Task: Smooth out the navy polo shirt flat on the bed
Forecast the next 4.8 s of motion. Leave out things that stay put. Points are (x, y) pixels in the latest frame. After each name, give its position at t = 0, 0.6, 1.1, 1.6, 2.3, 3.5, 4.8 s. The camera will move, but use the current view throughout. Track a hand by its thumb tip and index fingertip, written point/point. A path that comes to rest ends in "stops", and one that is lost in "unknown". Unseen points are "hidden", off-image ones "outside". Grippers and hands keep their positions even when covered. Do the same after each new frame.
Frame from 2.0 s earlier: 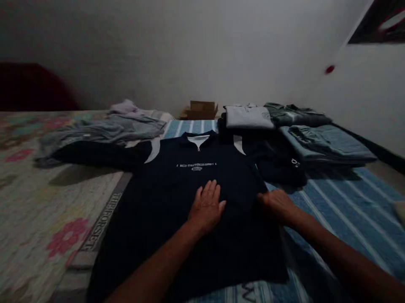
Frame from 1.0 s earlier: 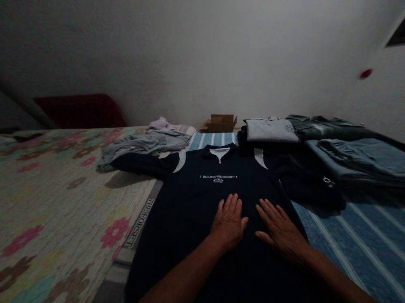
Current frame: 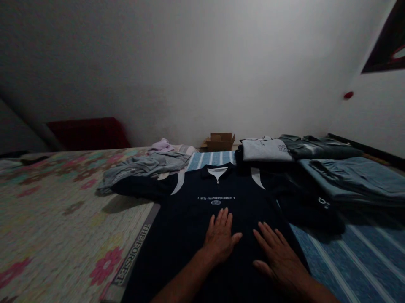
navy polo shirt: (215, 233) (216, 235) (216, 236) (217, 239) (217, 237) (217, 237) (221, 244)

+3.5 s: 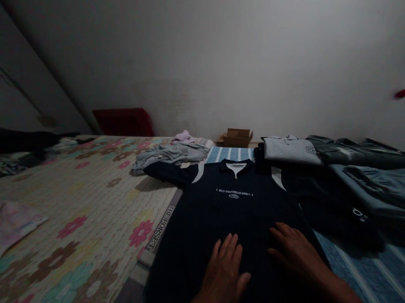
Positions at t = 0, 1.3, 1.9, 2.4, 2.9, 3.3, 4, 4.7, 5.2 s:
navy polo shirt: (234, 226) (239, 233) (236, 229) (236, 228) (236, 232) (234, 228) (233, 226) (234, 228) (235, 229)
left hand: (242, 278)/(244, 250) (232, 288)/(239, 266) (185, 208)/(180, 206) (186, 201)/(184, 206) (184, 205)/(181, 209) (184, 202)/(181, 206) (183, 198)/(182, 202) (183, 199)/(180, 199) (240, 199)/(235, 191)
right hand: (273, 249)/(269, 234) outside/(249, 272) (313, 221)/(315, 223) (306, 218)/(306, 223) (305, 217)/(304, 222) (304, 216)/(303, 220) (300, 205)/(300, 212) (303, 208)/(303, 214) (303, 208)/(303, 215)

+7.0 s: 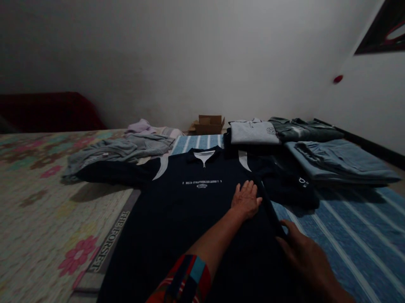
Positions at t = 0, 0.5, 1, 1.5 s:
navy polo shirt: (200, 218) (201, 217) (202, 219) (204, 227)
left hand: (263, 198)/(257, 186) (268, 204)/(262, 191) (264, 223)/(258, 208) (214, 240)/(219, 232)
right hand: (279, 238)/(276, 226) (268, 271)/(265, 249) unknown

